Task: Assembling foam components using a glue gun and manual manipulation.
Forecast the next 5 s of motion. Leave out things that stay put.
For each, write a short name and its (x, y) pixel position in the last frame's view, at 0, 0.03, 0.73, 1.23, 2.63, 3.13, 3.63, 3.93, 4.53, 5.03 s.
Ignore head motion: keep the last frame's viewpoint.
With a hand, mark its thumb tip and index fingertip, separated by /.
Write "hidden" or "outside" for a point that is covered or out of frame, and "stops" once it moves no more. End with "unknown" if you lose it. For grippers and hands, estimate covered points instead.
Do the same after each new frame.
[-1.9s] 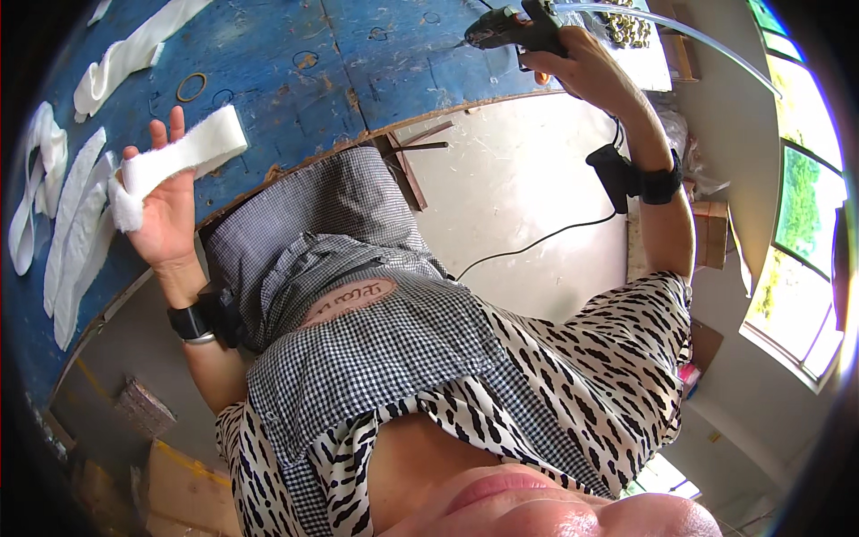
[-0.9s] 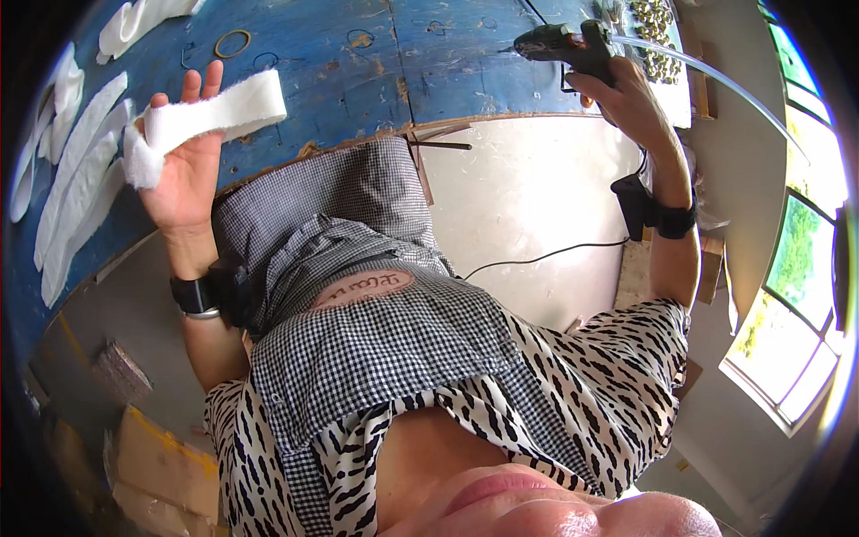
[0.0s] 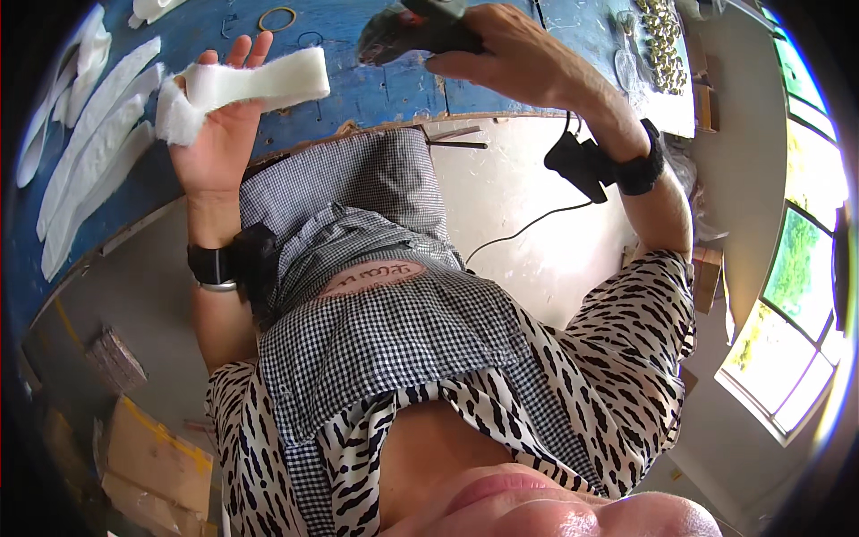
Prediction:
black hot glue gun: (413, 31) (405, 30) (632, 63) (556, 19) stops
fuzzy white foam strip: (239, 85) (238, 86) (238, 76) (222, 57) (382, 33) (385, 41) (383, 44) (389, 44) (331, 45) (336, 47)
left hand: (175, 85)/(200, 60) (175, 84)/(201, 59) (171, 72)/(203, 46) (198, 33)/(251, 4) (347, 116)/(307, 40) unknown
right hand: (439, 60)/(474, 55) (433, 60)/(470, 55) (608, 58)/(601, 69) (607, 34)/(596, 40) (526, 5)/(522, 17) (525, 33)/(524, 39) (528, 40)/(530, 47) (527, 38)/(530, 43) (485, 29)/(496, 32) (482, 32)/(493, 36)

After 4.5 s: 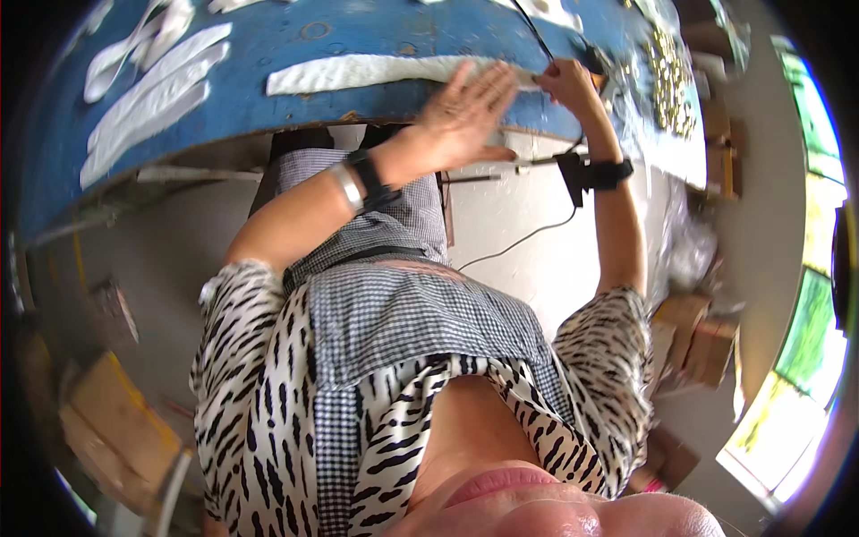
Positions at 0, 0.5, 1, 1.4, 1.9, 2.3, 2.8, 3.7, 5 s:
fuzzy white foam strip: (400, 68) (404, 72) (407, 72) (409, 73) (405, 75) (395, 73) (389, 71) (369, 77) (358, 84)
left hand: (510, 155)/(507, 82) (395, 129)/(354, 62) unknown
right hand: (534, 79)/(543, 84) (531, 82)/(539, 87) (539, 65)/(555, 65) (393, 127)/(429, 64) (471, 104)/(515, 61) (490, 105)/(521, 72) (495, 98)/(518, 70) (443, 86)/(446, 47) (476, 98)/(470, 61)

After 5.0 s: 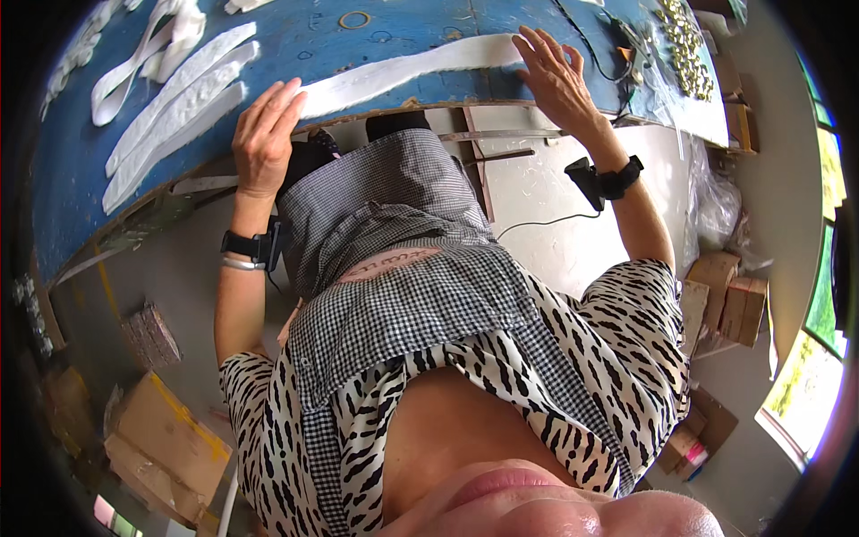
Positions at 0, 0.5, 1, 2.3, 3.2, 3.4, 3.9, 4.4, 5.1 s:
fuzzy white foam strip: (405, 66) (427, 63) (420, 64) (202, 89) (193, 107) stops
left hand: (288, 111)/(303, 93) (289, 112)/(305, 95) (291, 111)/(306, 95) (133, 170)/(138, 162) (123, 168)/(106, 171) (171, 142)/(147, 129) (242, 136)/(210, 110) (257, 131)/(230, 104) (274, 131)/(236, 99)
right hand: (520, 72)/(512, 37) (452, 116)/(471, 59) (504, 80)/(537, 45) (317, 4)/(338, 8) (300, 9)/outside outside outside outside outside

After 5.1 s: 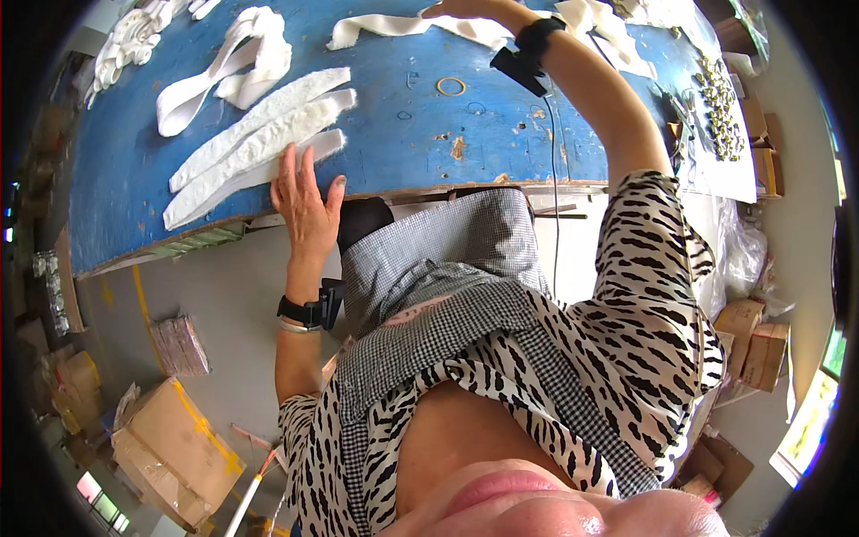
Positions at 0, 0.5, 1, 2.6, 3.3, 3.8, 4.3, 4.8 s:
long wavy white foam strip: (413, 24) (402, 27) (429, 52) stops
crumpled white foam strip: (611, 38) (611, 38) (611, 38) (611, 38) (611, 38) (611, 38) (596, 32) (588, 29)
left hand: (341, 180)/(311, 147) (339, 171)/(310, 140) (324, 170)/(289, 140) (294, 132)/(252, 120) (275, 147)/(240, 130) (265, 160)/(231, 140) stops
right hand: (423, 12)/outside (420, 22)/(416, 10) (466, 3)/(466, 1) (270, 66)/(274, 60) outside outside (581, 12)/(591, 14) (582, 9)/(590, 13)

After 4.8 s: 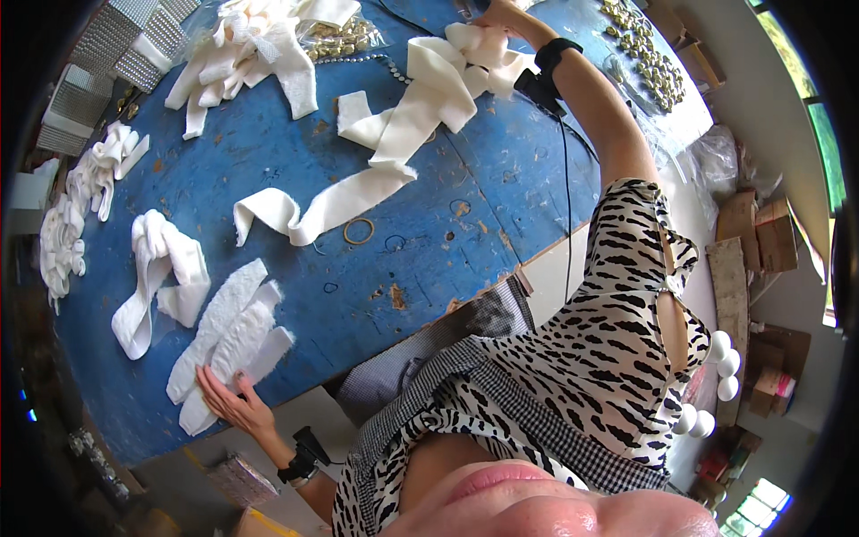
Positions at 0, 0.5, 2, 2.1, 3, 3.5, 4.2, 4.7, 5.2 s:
left hand: (237, 374)/(203, 365) (237, 369)/(201, 361) (526, 303)/(528, 297) (529, 304)/(530, 297) (198, 418)/(216, 399) (125, 512)/(129, 477) (566, 356)/(558, 323) (564, 331)/(557, 316) (535, 317)/(545, 303)
right hand: (468, 9)/(478, 10) outside (352, 177)/(321, 165) (350, 177)/(320, 165) (462, 176)/(427, 162) (614, 122)/(583, 111) (394, 132)/(370, 142) (362, 61)/(347, 58) (339, 112)/(300, 82)

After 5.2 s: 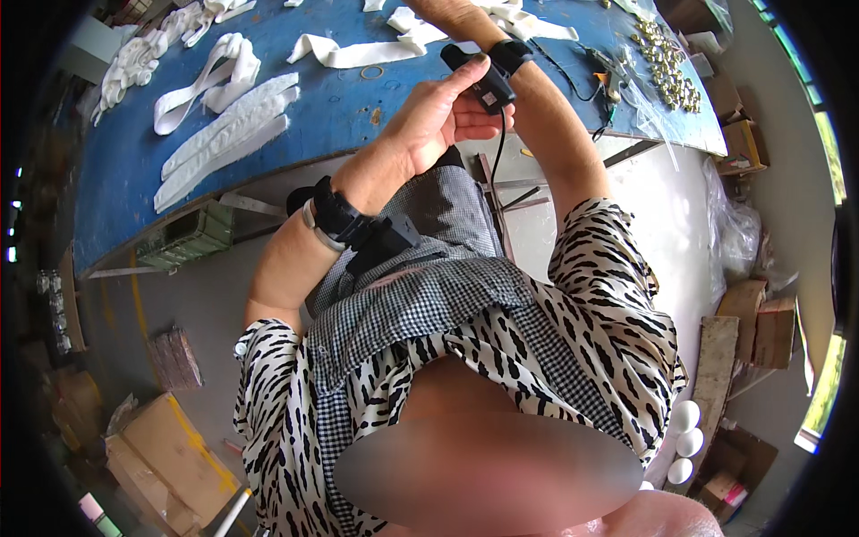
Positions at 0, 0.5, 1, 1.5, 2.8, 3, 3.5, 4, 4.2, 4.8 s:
clear plastic strip: hidden hidden (384, 200) (337, 291) hidden hidden (236, 275) hidden hidden hidden
left hand: (478, 60)/(499, 93) (301, 47)/(338, 49) (171, 103)/(183, 88) (170, 145)/(184, 130) (150, 176)/(165, 163) (161, 187)/(176, 174) (200, 202)/(208, 208) (219, 229)/(215, 241) (158, 287)/(163, 284) (169, 338)/(170, 330)
right hand: outside outside (338, 86)/(314, 91) (254, 244)/(267, 248) (270, 238)/(264, 258) (275, 271)/(275, 288) (277, 310)/(284, 324) (276, 329)/(285, 341) (264, 331)/(274, 343) (206, 276)/(211, 294)

